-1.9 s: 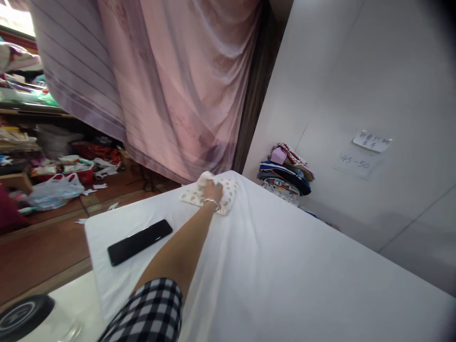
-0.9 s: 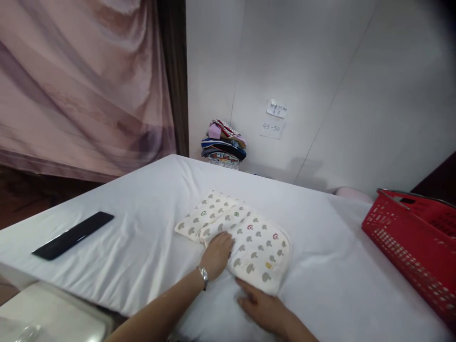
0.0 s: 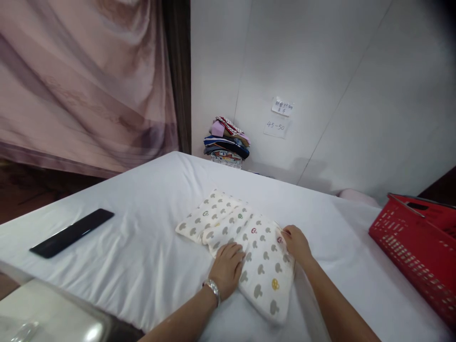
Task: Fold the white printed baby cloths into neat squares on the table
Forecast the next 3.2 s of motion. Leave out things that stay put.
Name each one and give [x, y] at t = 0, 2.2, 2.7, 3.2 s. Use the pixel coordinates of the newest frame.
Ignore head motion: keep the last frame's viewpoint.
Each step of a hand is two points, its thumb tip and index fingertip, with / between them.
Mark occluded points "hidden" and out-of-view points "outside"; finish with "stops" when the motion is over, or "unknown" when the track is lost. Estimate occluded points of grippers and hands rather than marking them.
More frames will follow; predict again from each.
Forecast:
white mushroom-print baby cloth: [242, 245] [267, 242] [263, 251] [268, 254]

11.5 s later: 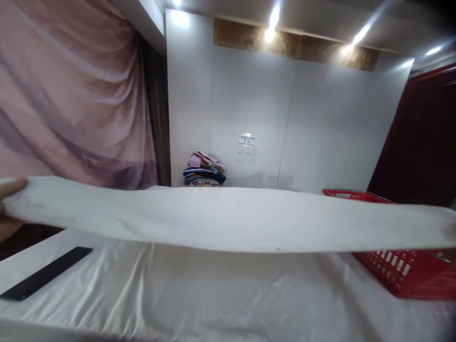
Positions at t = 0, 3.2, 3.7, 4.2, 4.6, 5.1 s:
white mushroom-print baby cloth: hidden [229, 247] [230, 255] [223, 272] [223, 272] [224, 265]

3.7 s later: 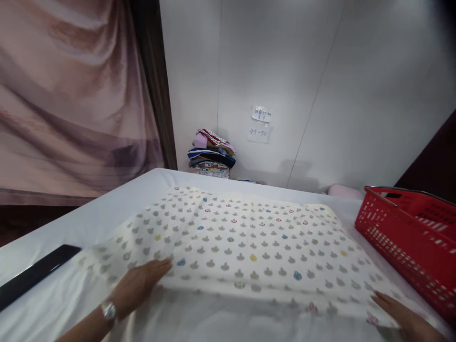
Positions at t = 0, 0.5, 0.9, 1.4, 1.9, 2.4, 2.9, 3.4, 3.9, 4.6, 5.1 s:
white mushroom-print baby cloth: [239, 247] [232, 268] [232, 268] [233, 261] [231, 258] [232, 256] [228, 271] [232, 295] [231, 293] [232, 282] [234, 273]
left hand: [150, 280]/[173, 267] [166, 297]/[175, 276] [219, 211]/[222, 208] [222, 209]/[223, 208] [219, 201]/[219, 201] [220, 202]/[221, 201] [209, 211]/[212, 209] [201, 233]/[206, 230] [203, 248]/[211, 237] [231, 238]/[241, 234] [219, 193]/[220, 190]

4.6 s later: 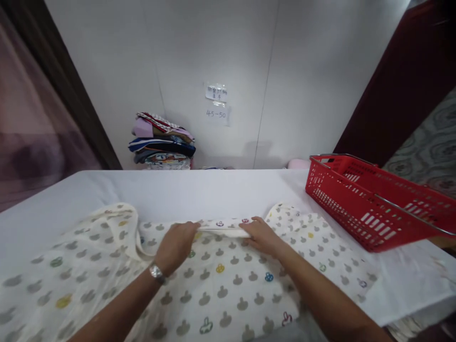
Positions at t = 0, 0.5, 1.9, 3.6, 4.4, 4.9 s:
white mushroom-print baby cloth: [203, 276] [202, 269] [162, 279] [166, 291] [171, 295] [170, 295]
left hand: [189, 236]/[201, 229] [168, 190]/[170, 187] [241, 282]/[244, 279] [198, 235]/[201, 236] [189, 261]/[196, 241] [187, 262]/[190, 265]
right hand: [247, 240]/[238, 229] [290, 241]/[290, 239] [250, 291]/[242, 285] [329, 293]/[321, 274] [335, 286]/[331, 270] [339, 293]/[333, 277]

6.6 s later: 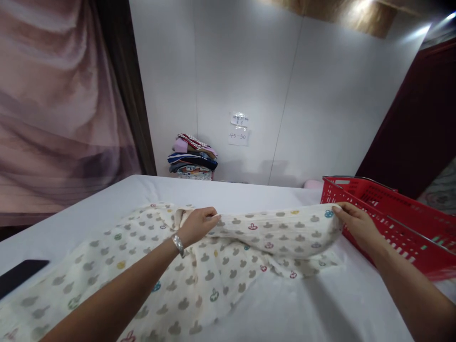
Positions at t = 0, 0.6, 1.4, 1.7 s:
white mushroom-print baby cloth: [192, 264] [179, 277] [184, 278] [209, 285]
left hand: [219, 215]/[213, 224] [241, 247]/[241, 250] [238, 262]/[244, 256] [214, 252]/[222, 238]
right hand: [331, 208]/[330, 212] [303, 219]/[299, 219] [289, 278]/[284, 270] unknown

